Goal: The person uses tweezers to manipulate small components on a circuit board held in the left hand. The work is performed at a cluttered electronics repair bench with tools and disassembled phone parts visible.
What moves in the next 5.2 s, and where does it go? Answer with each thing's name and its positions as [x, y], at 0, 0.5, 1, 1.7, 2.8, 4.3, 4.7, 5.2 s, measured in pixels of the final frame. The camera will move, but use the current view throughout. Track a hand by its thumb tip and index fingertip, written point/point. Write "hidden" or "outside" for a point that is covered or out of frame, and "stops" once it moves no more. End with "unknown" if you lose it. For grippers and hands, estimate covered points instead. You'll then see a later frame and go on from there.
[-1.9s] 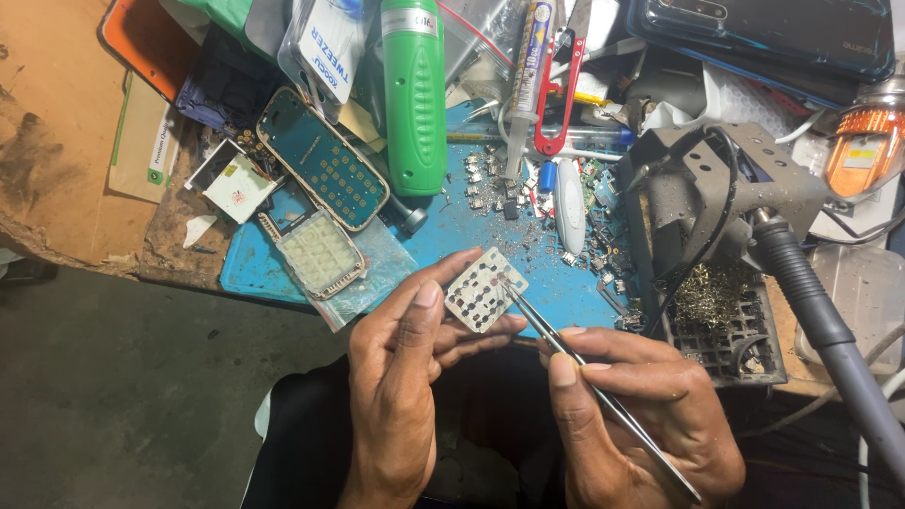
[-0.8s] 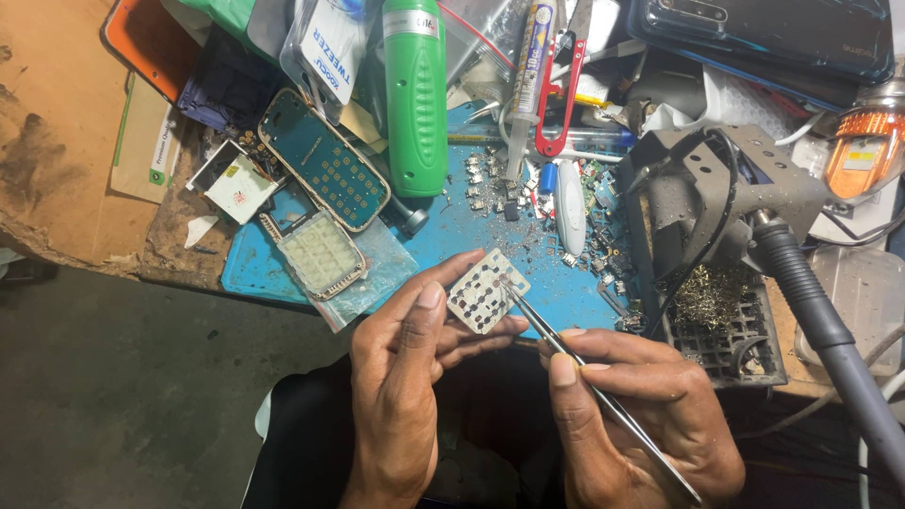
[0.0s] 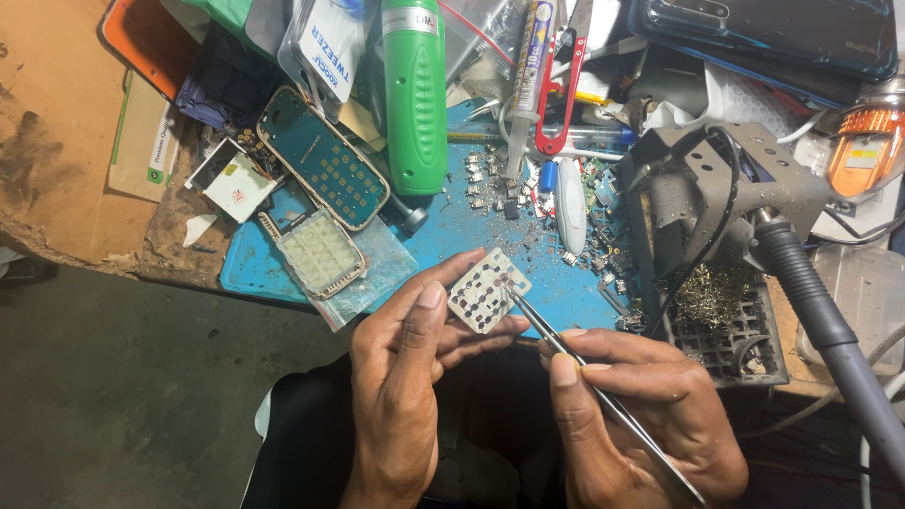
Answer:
white keypad dome sheet with dark dots: [489, 291] [490, 291] [490, 292] [490, 292] [499, 300] [508, 311] [509, 311] [502, 307]
right hand: [562, 359]/[593, 368] [562, 361]/[593, 367] [560, 358]/[587, 367] [560, 358]/[587, 366] [574, 366]/[607, 371] [569, 363]/[601, 369] [569, 363]/[599, 369] [582, 358]/[611, 375]

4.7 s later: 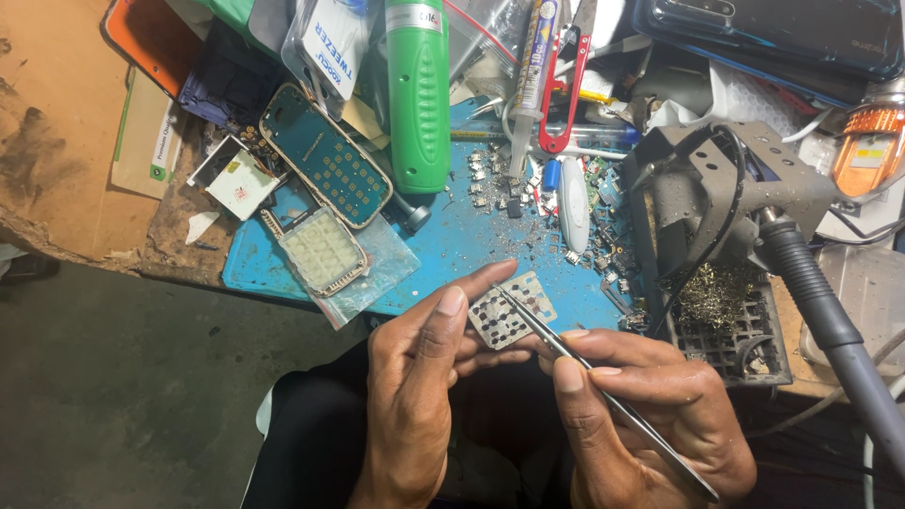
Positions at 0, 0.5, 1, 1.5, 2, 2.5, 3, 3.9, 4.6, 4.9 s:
white keypad dome sheet with dark dots: [511, 310] [503, 306] [486, 298] [486, 301] [486, 304] [484, 306] [471, 309] [463, 309] [471, 306] [471, 306]
steel tweezers: [608, 392] [617, 392] [624, 387] [622, 384] [625, 382] [630, 382] [628, 389] [613, 389] [625, 396] [620, 395]
left hand: [444, 289]/[509, 268] [435, 287]/[501, 265] [430, 288]/[482, 263] [434, 299]/[481, 266] [436, 302]/[486, 270] [431, 297]/[482, 265] [448, 296]/[475, 267] [483, 315]/[477, 266] [424, 291]/[473, 262] [420, 293]/[472, 259]
right hand: [571, 362]/[601, 368] [583, 357]/[613, 374] [590, 353]/[619, 368] [589, 351]/[619, 360] [599, 352]/[626, 361] [611, 356]/[628, 368] [601, 355]/[629, 375] [590, 363]/[617, 373] [586, 353]/[622, 376] [583, 353]/[614, 372]

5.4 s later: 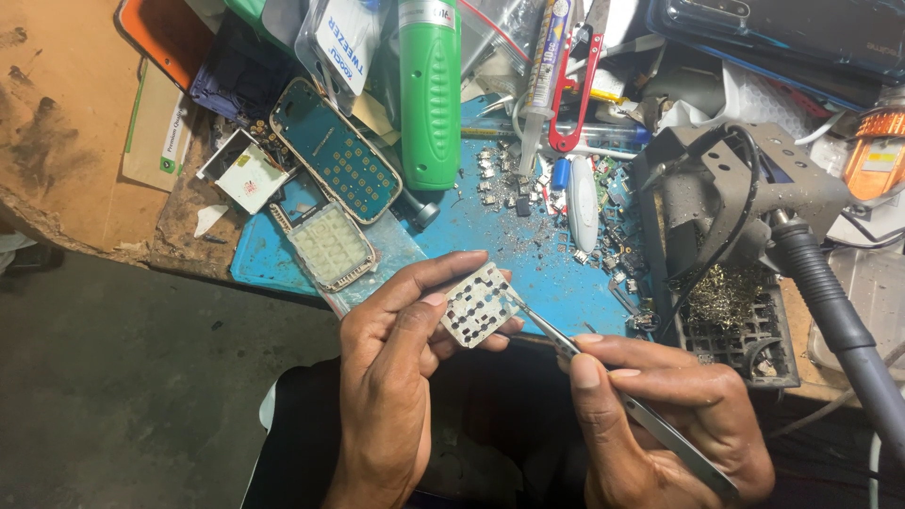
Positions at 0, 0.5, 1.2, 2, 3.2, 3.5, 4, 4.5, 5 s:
left hand: [435, 294]/[481, 260] [438, 293]/[484, 259] [445, 294]/[490, 260] [443, 290]/[488, 260] [445, 292]/[490, 258] [445, 292]/[490, 258] [445, 292]/[491, 258] [491, 305]/[488, 259] [500, 313]/[484, 266]

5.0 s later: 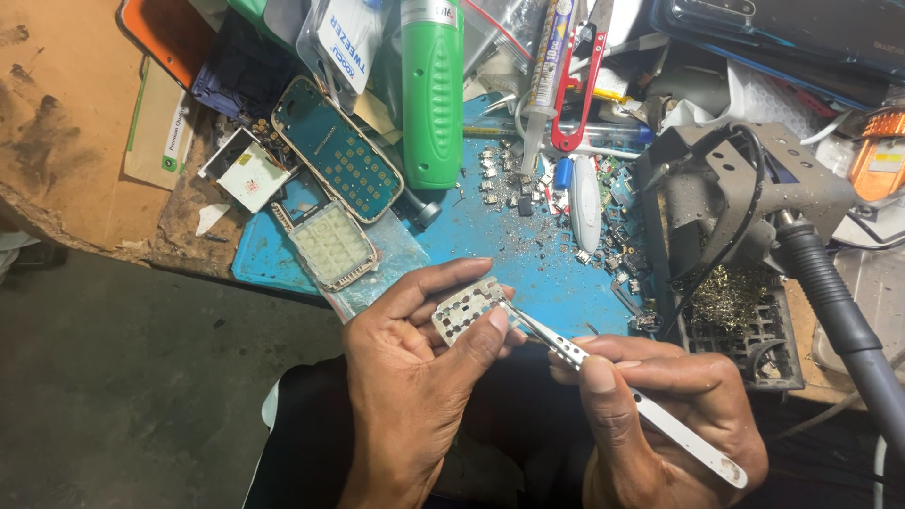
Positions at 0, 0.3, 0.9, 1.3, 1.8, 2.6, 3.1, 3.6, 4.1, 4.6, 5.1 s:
left hand: [503, 314]/[487, 266] [495, 310]/[481, 265] [490, 307]/[473, 262] [480, 300]/[475, 264] [445, 290]/[475, 266] [436, 291]/[474, 268] [437, 291]/[478, 268] [444, 292]/[481, 269] stops

